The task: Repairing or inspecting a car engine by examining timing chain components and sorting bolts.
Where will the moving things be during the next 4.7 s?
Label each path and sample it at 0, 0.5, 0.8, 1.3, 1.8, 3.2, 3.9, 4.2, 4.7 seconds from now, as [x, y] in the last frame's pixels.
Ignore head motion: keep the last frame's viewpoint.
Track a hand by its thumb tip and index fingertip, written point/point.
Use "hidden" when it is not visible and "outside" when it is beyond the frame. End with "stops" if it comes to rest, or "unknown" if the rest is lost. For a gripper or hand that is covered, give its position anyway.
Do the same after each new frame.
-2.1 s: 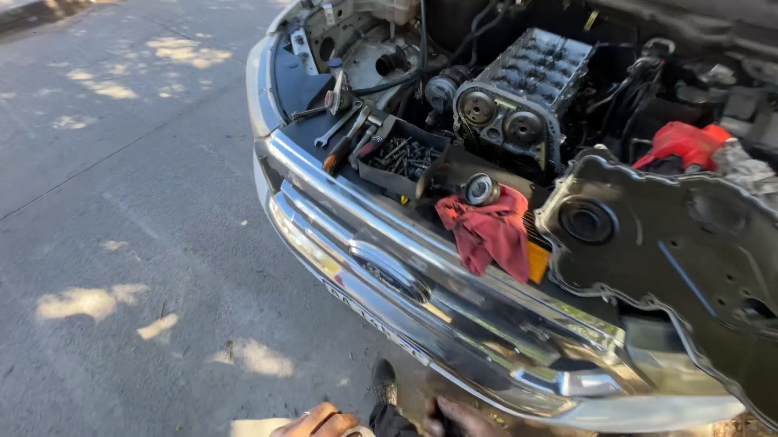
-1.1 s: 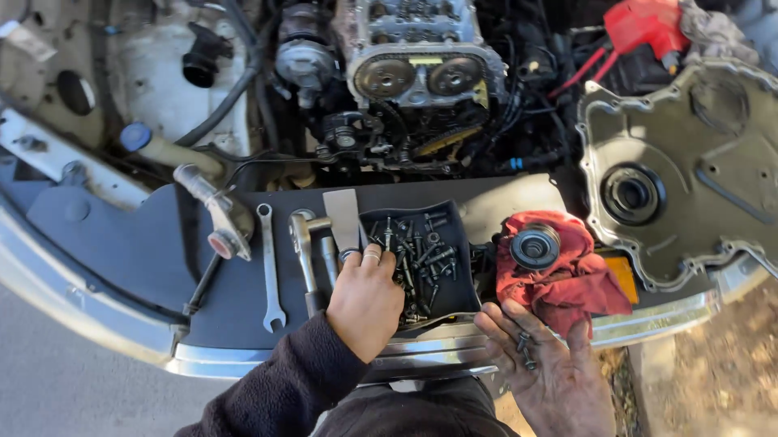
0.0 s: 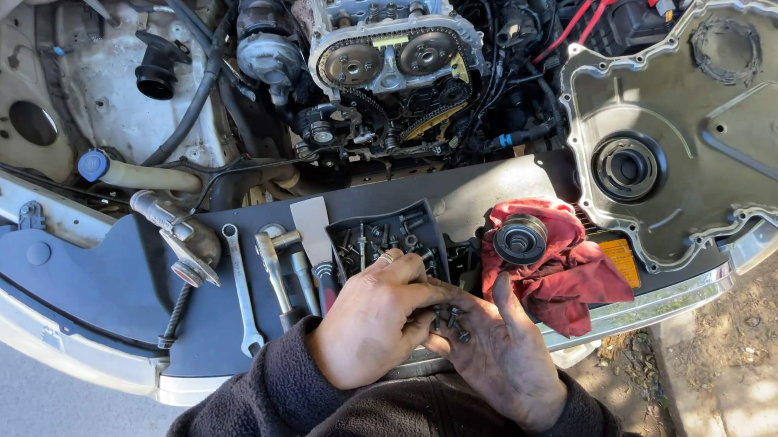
handful of small bolts: [451, 322] [448, 321] [449, 324] [451, 317] hidden [458, 333] [492, 321] [491, 320] [466, 341]
left hand: [422, 319]/[456, 301] [420, 315]/[432, 305] [420, 314]/[435, 305] [445, 345]/[449, 334] [466, 338]/[465, 320] [419, 315]/[421, 294] [361, 306]/[350, 306] [369, 323]/[359, 321] [430, 326]/[439, 305]
right hand: [501, 274]/[422, 288] [505, 269]/[418, 284] [508, 271]/[421, 291] [525, 269]/[428, 293] [535, 264]/[431, 289] [535, 261]/[411, 271] [571, 269]/[460, 263] [571, 269]/[461, 262] [503, 289]/[425, 293]

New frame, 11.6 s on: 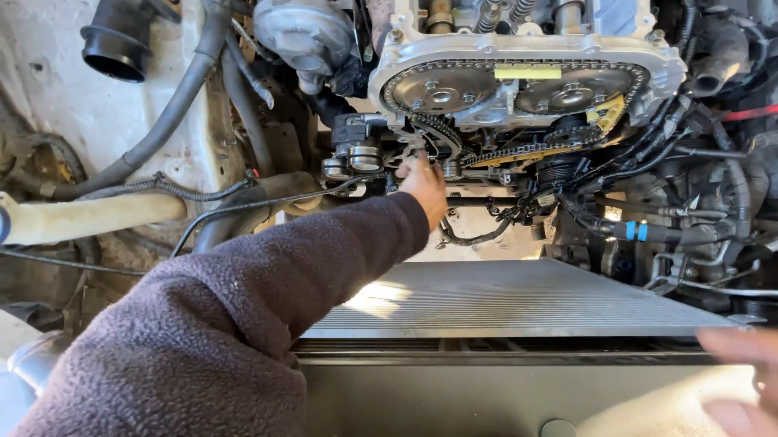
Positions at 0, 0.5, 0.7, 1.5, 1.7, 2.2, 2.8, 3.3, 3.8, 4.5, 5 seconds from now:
handful of small bolts: hidden [623, 207] [620, 202] [612, 210] [602, 211] hidden hidden hidden hidden hidden hidden
left hand: [431, 193]/[431, 170] [395, 178]/[410, 153] [390, 179]/[405, 156] [388, 152]/[382, 119] [406, 152]/[392, 124] [528, 155]/[512, 130] [605, 139]/[612, 114] [585, 140]/[593, 123] [607, 178]/[619, 173] [631, 203]/[646, 202] [591, 179]/[602, 165]
right hand: [711, 409]/[716, 333] [576, 196]/[572, 183] [577, 189]/[576, 174] [578, 206]/[577, 195] [570, 213]/[570, 204] [566, 224]/[561, 219] [521, 261]/[527, 249] [523, 250]/[530, 249] [565, 281]/[572, 268] [571, 284]/[576, 278] [573, 283]/[575, 270]

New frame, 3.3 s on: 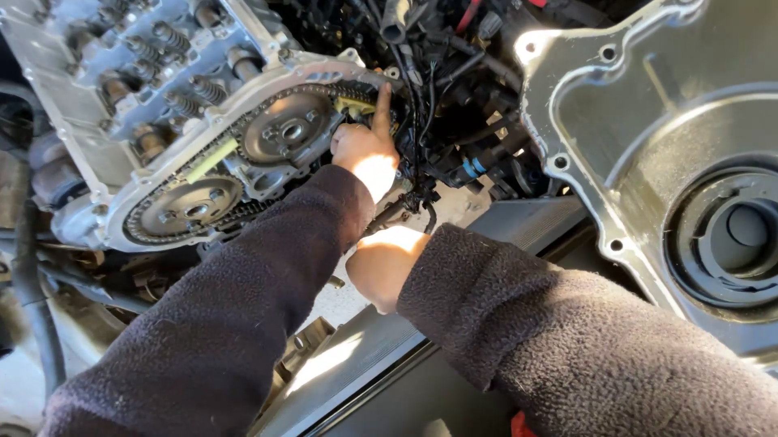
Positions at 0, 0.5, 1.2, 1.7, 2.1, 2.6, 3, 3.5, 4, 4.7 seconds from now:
left hand: [371, 151]/[371, 130] [416, 164]/[423, 153] [449, 171]/[455, 165] [417, 165]/[421, 144] [419, 163]/[413, 123] [416, 187]/[404, 185] [412, 208]/[394, 203] [384, 231]/[393, 210] [383, 225]/[394, 213] [400, 224]/[405, 191]
right hand: [378, 288]/[383, 283] [402, 309]/[407, 289] [402, 313]/[408, 300] [404, 311]/[407, 292] [403, 316]/[399, 295] [400, 312]/[401, 294] [398, 310]/[399, 289] [401, 311]/[399, 293] [396, 312]/[396, 295] [406, 316]/[404, 296]

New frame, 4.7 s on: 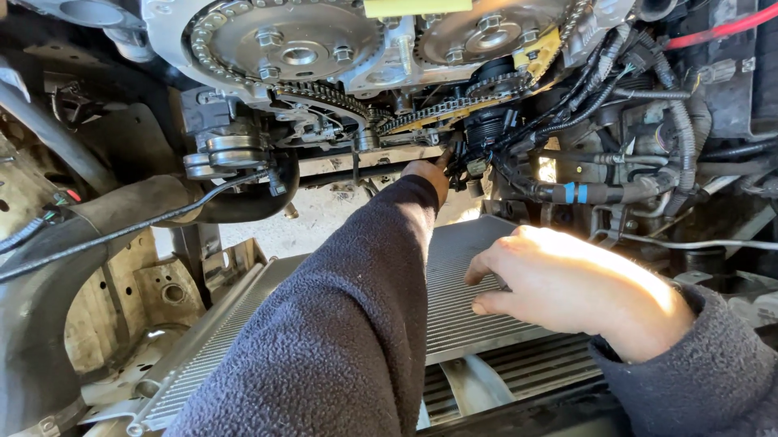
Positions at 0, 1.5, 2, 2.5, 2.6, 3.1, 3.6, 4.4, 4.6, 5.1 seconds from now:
left hand: [432, 187]/[453, 156] [405, 207]/[420, 196] [329, 206]/[333, 207] [402, 240]/[389, 228] [411, 254]/[379, 253] unknown
right hand: [487, 309]/[478, 283] [513, 247]/[516, 243] [512, 190]/[535, 203] [547, 123]/[517, 153] [672, 85]/[563, 146] unknown

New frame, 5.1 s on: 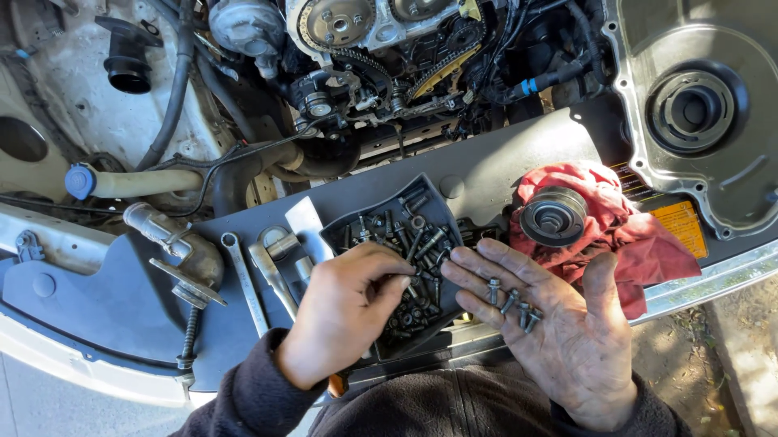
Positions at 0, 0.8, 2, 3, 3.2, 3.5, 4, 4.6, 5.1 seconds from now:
handful of small bolts: [513, 305] [487, 321] [515, 309] [492, 332] [487, 319] [508, 306] [509, 304] [503, 311] [488, 312]
short flange bolt: [411, 274] [436, 289] hidden hidden hidden hidden hidden hidden hidden
short flange bolt: hidden hidden hidden hidden hidden hidden hidden [428, 305] [475, 287]
left hand: [401, 283]/[409, 276] [429, 305]/[430, 294] [390, 301]/[384, 305] [452, 334]/[472, 287] [410, 287]/[420, 271] [409, 323]/[404, 319] [417, 324]/[406, 321] [423, 317]/[428, 304] [439, 319]/[448, 304]
right hand: [614, 252]/[484, 247] [581, 266]/[450, 263] [624, 260]/[490, 252] [565, 270]/[457, 277] [572, 265]/[455, 264] [617, 260]/[481, 250] [618, 260]/[483, 249] [607, 259]/[477, 254] [577, 255]/[458, 258]

